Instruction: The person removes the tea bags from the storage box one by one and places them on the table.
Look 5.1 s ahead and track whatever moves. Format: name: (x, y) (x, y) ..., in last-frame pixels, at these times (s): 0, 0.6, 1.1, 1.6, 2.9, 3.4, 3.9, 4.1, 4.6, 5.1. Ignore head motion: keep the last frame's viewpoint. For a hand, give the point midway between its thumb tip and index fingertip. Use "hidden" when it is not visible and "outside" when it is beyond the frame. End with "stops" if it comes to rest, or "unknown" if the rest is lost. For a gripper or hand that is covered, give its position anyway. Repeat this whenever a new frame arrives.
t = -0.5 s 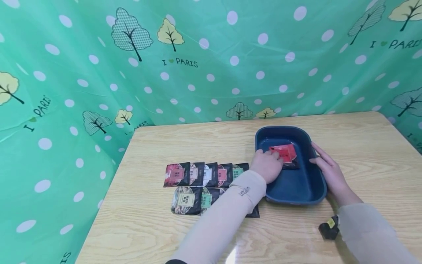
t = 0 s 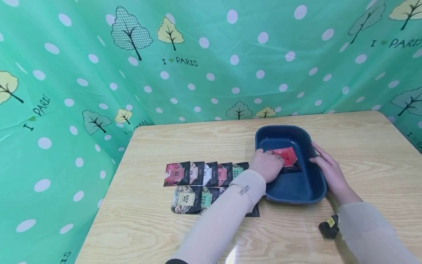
red and black tea bag: (285, 158) (285, 168) (287, 167) (288, 170) (256, 148) (231, 154) (198, 158) (184, 170) (173, 193) hidden
left hand: (280, 166) (283, 170) (283, 165) (287, 165) (246, 140) (219, 143) (185, 147) (173, 159) (164, 184) unknown

